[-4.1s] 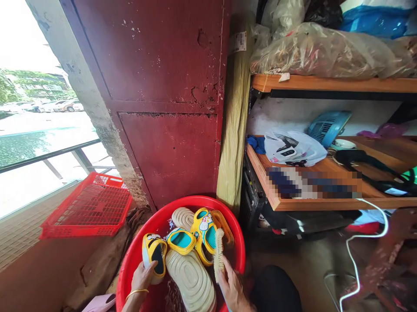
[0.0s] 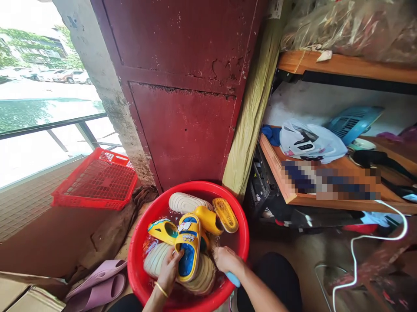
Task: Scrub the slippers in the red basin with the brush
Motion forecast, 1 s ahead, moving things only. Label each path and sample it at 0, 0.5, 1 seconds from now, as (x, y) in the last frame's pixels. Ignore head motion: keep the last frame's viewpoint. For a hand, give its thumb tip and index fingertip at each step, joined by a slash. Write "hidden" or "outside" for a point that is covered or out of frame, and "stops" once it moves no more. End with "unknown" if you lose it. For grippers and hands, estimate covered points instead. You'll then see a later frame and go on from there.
cream scrub brush with blue handle: (222, 263) (201, 268) (198, 258)
right hand: (220, 263)/(215, 260) (210, 282)/(200, 277) (203, 273)/(193, 265)

